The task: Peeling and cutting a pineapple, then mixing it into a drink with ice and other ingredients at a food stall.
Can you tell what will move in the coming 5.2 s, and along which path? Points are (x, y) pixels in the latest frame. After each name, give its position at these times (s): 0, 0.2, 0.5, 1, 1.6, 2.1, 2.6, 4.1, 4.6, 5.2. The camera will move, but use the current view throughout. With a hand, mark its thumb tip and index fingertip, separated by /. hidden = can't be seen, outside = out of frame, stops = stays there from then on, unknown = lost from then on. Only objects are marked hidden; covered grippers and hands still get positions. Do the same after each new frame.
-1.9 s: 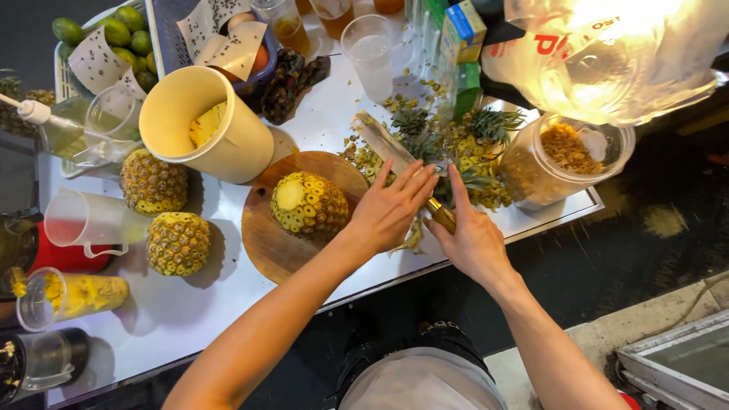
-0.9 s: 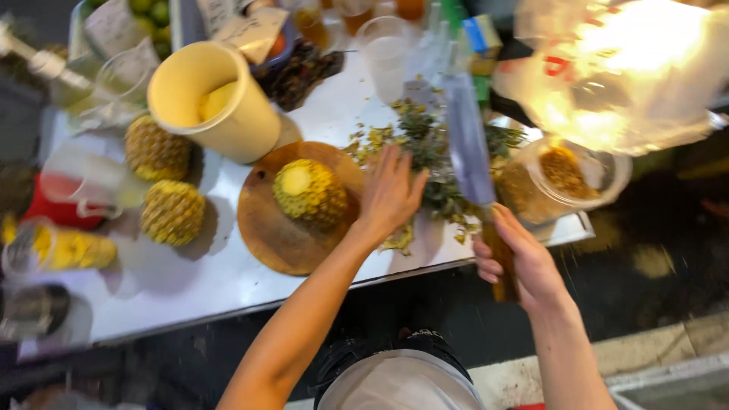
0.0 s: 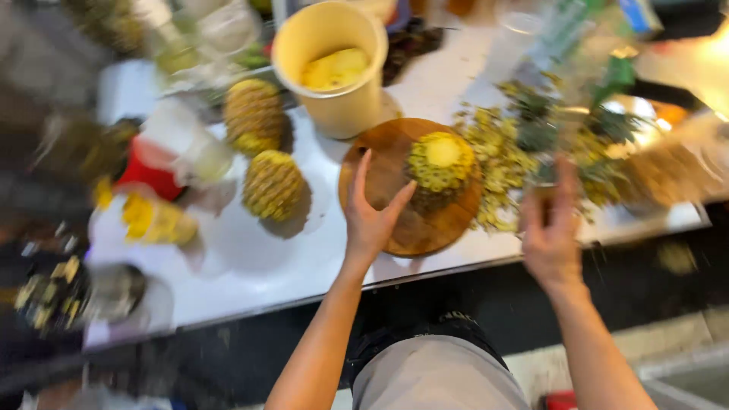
large knife with wooden handle: (554, 171) (499, 198) (477, 187) (415, 201) (420, 220) (403, 178) (412, 203) (400, 181) (440, 197) (426, 207)
small trimmed pineapple: (441, 167) (433, 166) (438, 180) (428, 178) (431, 168) (432, 156) (430, 166) (426, 166) (434, 170) (446, 168)
left hand: (411, 189)/(384, 160) (443, 189)/(396, 135) (419, 207)/(396, 144) (394, 191)/(369, 156) (390, 191)/(369, 158) (385, 184)/(362, 154) (378, 197)/(368, 155) (381, 188)/(359, 159) (380, 200)/(374, 156) (399, 189)/(379, 152)
right hand: (532, 197)/(564, 159) (493, 223)/(510, 185) (485, 251)/(492, 218) (441, 262)/(445, 231) (444, 264)/(439, 235) (425, 216)/(420, 200) (434, 235)/(428, 228) (428, 225)/(422, 208) (449, 225)/(443, 222) (454, 267)/(453, 230)

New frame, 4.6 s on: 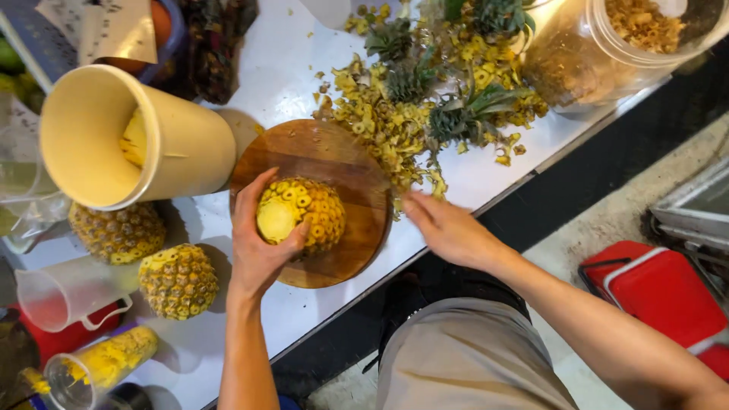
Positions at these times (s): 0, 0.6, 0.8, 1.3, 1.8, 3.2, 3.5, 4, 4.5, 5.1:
large knife with wooden handle: (385, 177) (358, 214) (326, 180) (376, 211) (373, 208) (330, 165) (341, 170) (353, 172) (385, 160) (348, 172)
small trimmed pineapple: (300, 216) (313, 195) (314, 197) (310, 201) (306, 200) (322, 192) (320, 190) (317, 190) (325, 192) (326, 180)
left hand: (305, 223)/(272, 176) (324, 198)/(280, 166) (323, 197)/(283, 168) (321, 197)/(283, 169) (313, 198)/(277, 166) (336, 188)/(296, 161) (335, 186)/(295, 160) (331, 188)/(291, 161) (337, 204)/(302, 154) (336, 184)/(299, 149)
right hand: (403, 211)/(401, 201) (412, 276)/(402, 226) (386, 241)/(377, 201) (412, 248)/(403, 222) (417, 252)/(403, 225) (391, 225)/(382, 189) (390, 217)/(381, 188) (395, 211)/(386, 190) (415, 206)/(409, 188) (403, 229)/(393, 188)

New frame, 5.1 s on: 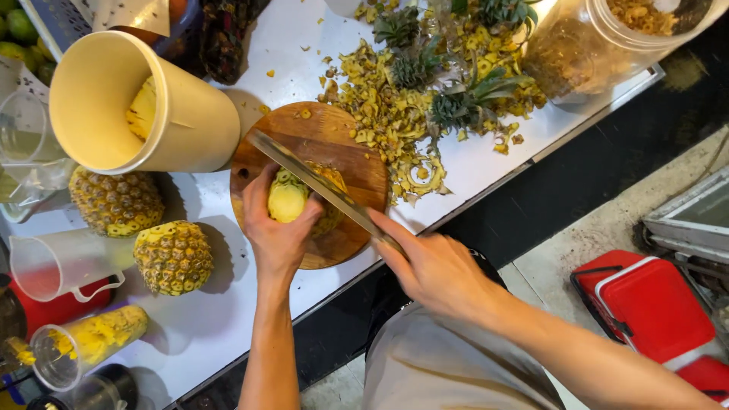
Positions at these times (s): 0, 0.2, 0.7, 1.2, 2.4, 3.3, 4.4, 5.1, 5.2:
large knife with wooden handle: (325, 190) (340, 201) (348, 187) (352, 187) (324, 178) (383, 182) (329, 190) (359, 202) (348, 193)
small trimmed pineapple: (304, 197) (303, 199) (302, 195) (312, 211) (312, 207) (312, 218) (311, 210) (310, 211) (312, 218)
left hand: (315, 201)/(275, 166) (316, 202)/(279, 168) (314, 200)/(278, 167) (317, 219)/(292, 174) (326, 207)/(284, 178) (320, 232)/(290, 178) (324, 211)/(283, 182) (322, 217)/(283, 184) (321, 224)/(284, 183)
right hand: (381, 248)/(371, 205) (395, 255)/(384, 213) (385, 229)/(377, 201) (387, 218)/(383, 204) (385, 234)/(375, 199) (418, 219)/(414, 203) (381, 240)/(371, 203) (396, 239)/(390, 220) (384, 227)/(382, 213)

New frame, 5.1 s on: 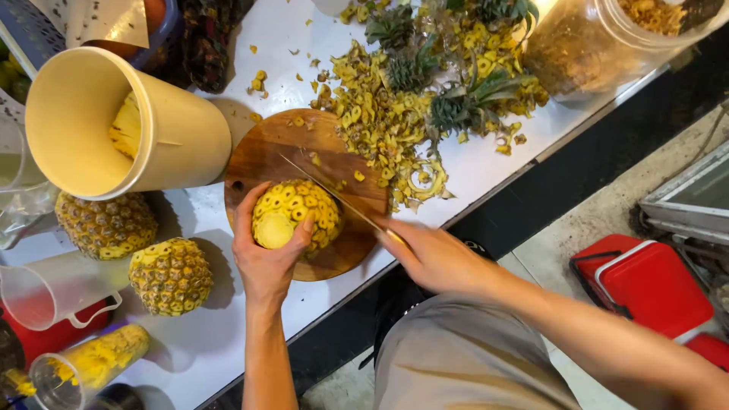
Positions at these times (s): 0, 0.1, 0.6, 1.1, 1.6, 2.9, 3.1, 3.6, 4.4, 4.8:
large knife with wooden handle: (347, 205) (337, 195) (341, 224) (330, 209) (359, 218) (327, 207) (346, 217) (351, 204) (338, 207) (326, 210)
small trimmed pineapple: (296, 216) (298, 223) (304, 212) (299, 215) (295, 214) (309, 211) (303, 211) (301, 213) (309, 205) (304, 205)
left hand: (309, 222)/(268, 188) (308, 229)/(269, 188) (316, 215)/(276, 182) (309, 211)/(271, 184) (308, 212)/(271, 183) (320, 216)/(277, 183) (321, 216)/(277, 183) (318, 217)/(274, 186) (321, 210)/(277, 172) (316, 215)/(272, 173)
right hand: (386, 242)/(381, 222) (374, 230)/(373, 215) (395, 286)/(388, 240) (385, 265)/(377, 228) (403, 265)/(397, 231) (381, 258)/(373, 218) (401, 273)/(389, 229) (390, 241)/(382, 213) (396, 266)/(388, 223) (381, 261)/(370, 215)

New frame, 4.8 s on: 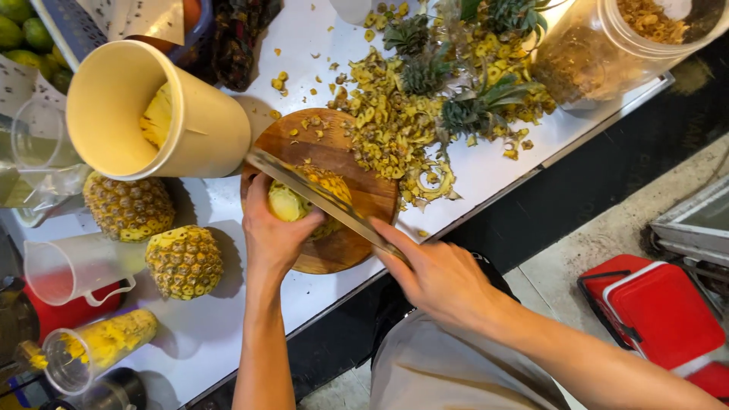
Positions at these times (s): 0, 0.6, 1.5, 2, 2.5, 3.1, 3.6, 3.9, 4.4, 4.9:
large knife with wooden handle: (328, 204) (350, 212) (346, 193) (331, 205) (305, 182) (349, 199) (333, 182) (369, 188) (348, 218) (347, 199)
small trimmed pineapple: (306, 200) (299, 204) (300, 206) (309, 197) (307, 197) (301, 197) (300, 202) (310, 209) (323, 202) (318, 200)
left hand: (318, 210)/(277, 169) (316, 208)/(271, 172) (307, 221)/(278, 172) (325, 217)/(282, 168) (327, 213)/(281, 167) (320, 214)/(274, 168) (316, 222)/(270, 174) (316, 242)/(290, 166) (341, 227)/(298, 181) (336, 226)/(288, 172)
right hand: (380, 254)/(371, 210) (402, 261)/(387, 221) (378, 222)/(381, 217) (388, 262)/(378, 220) (361, 232)/(355, 196) (398, 245)/(390, 213) (364, 209)/(362, 199) (397, 218)/(391, 202) (406, 273)/(394, 225) (398, 250)/(387, 215)

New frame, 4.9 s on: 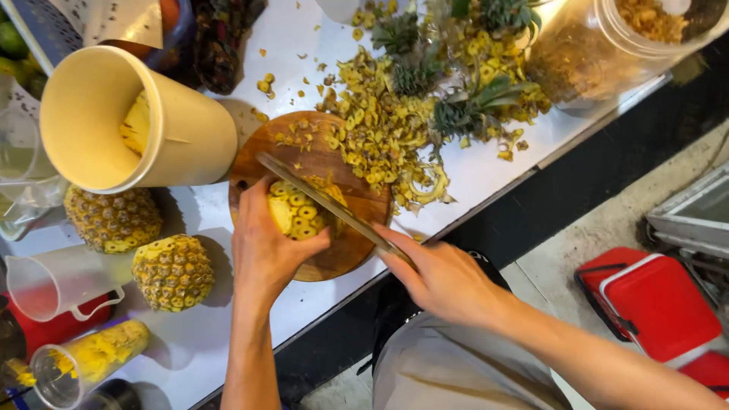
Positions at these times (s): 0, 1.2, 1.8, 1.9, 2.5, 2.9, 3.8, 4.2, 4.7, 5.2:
large knife with wooden handle: (335, 208) (351, 221) (334, 224) (338, 226) (355, 230) (337, 220) (432, 139) (424, 141) (432, 140) (439, 160)
small trimmed pineapple: (304, 210) (289, 221) (313, 214) (317, 213) (310, 222) (292, 236) (173, 313) (148, 329) (141, 354) (141, 354)
small round unpeeled pineapple: (173, 272) (173, 272) (173, 272) (173, 272) (173, 272) (173, 272) (173, 272) (173, 272) (142, 271) (182, 281)
left hand: (324, 236)/(273, 181) (309, 243)/(258, 189) (331, 247)/(279, 175) (328, 244)/(285, 180) (326, 245)/(274, 191) (310, 257)/(256, 204) (186, 303)/(146, 284) (184, 306)/(113, 297) (251, 222)/(175, 217) (282, 231)/(213, 200)
right hand: (387, 262)/(377, 223) (400, 266)/(393, 239) (390, 280)/(384, 237) (397, 285)/(389, 239) (404, 278)/(395, 245) (377, 257)/(372, 233) (451, 162)/(453, 178) (443, 168)/(442, 172) (450, 155)/(455, 175) (464, 174)/(468, 190)

